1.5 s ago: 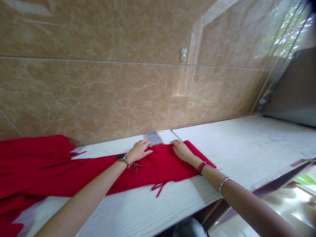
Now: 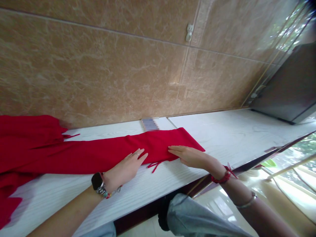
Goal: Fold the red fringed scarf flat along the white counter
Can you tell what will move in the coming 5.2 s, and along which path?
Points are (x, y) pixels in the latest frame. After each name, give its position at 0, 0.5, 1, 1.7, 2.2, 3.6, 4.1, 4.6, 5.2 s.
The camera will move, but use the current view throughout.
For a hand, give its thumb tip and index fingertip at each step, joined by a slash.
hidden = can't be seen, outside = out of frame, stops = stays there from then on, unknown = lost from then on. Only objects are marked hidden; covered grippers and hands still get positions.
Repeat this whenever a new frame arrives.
red fringed scarf: (113, 153) (113, 153) (108, 154) (99, 155) (101, 154) hidden (105, 160) (104, 160) (108, 159)
left hand: (132, 164)/(148, 155) (141, 163)/(153, 155) (115, 166)/(129, 156) (79, 160)/(88, 159) (86, 160)/(99, 148) unknown
right hand: (181, 156)/(166, 151) (184, 147)/(176, 145) (181, 146)/(175, 145) (135, 156)/(126, 155) (132, 158)/(121, 151) unknown

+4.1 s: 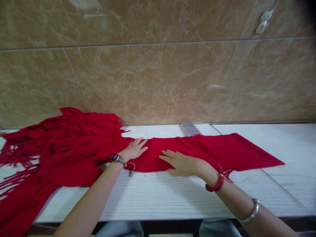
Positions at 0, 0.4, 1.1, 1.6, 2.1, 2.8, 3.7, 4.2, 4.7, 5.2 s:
left hand: (147, 147)/(146, 141) (152, 149)/(153, 141) (157, 142)/(158, 138) (157, 137)/(156, 141) (156, 138)/(157, 138) (168, 149)/(169, 142) (163, 150)/(162, 140) (162, 150)/(164, 141) stops
right hand: (167, 172)/(159, 157) (167, 159)/(169, 142) (170, 152)/(173, 141) (176, 140)/(176, 135) (182, 137)/(182, 138) (181, 138)/(180, 133) (231, 142)/(229, 137) (210, 143)/(206, 137) (232, 142)/(228, 138) (193, 163)/(186, 152)

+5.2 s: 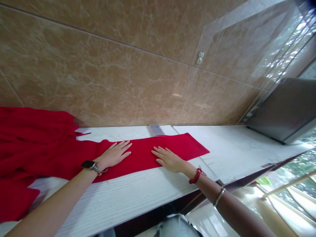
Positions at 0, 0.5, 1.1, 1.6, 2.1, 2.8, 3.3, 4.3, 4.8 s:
left hand: (130, 153)/(132, 144) (146, 165)/(147, 152) unknown
right hand: (156, 160)/(151, 152) (156, 161)/(152, 150) (190, 154)/(185, 149) (176, 161)/(175, 162) (175, 162)/(169, 155) (167, 161)/(160, 151) (179, 159)/(174, 150) (189, 141)/(183, 139) (189, 137)/(187, 134)

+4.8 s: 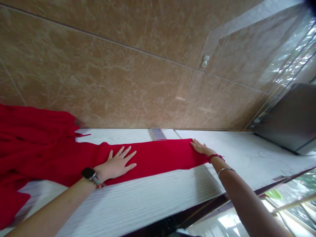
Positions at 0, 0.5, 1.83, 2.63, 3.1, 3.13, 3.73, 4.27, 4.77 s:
red fringed scarf: (119, 164) (119, 164) (108, 165) stops
right hand: (192, 143)/(189, 140) (149, 164)/(146, 151) unknown

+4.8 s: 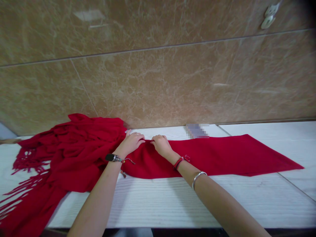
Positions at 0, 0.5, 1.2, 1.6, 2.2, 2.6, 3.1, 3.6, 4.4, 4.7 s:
left hand: (144, 140)/(144, 142) (143, 140)/(142, 142) (142, 147)/(145, 140) (136, 168)/(140, 157) (149, 172)/(151, 160) (148, 170)/(150, 158) (172, 166)/(169, 154) (170, 166)/(169, 153) (165, 173)/(168, 161) (153, 171)/(165, 167)

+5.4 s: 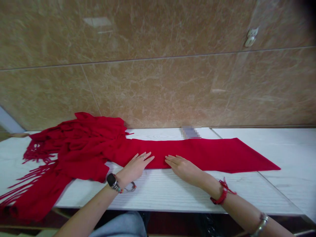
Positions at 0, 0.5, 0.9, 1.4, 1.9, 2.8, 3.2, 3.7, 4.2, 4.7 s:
left hand: (140, 166)/(155, 159) (125, 166)/(142, 155) (129, 139)/(131, 138) (123, 136)/(122, 136) (118, 139)/(116, 138) (97, 130)/(96, 125) (152, 162)/(153, 151) (154, 149)/(152, 142) (155, 151)/(154, 144) (155, 146)/(156, 141)

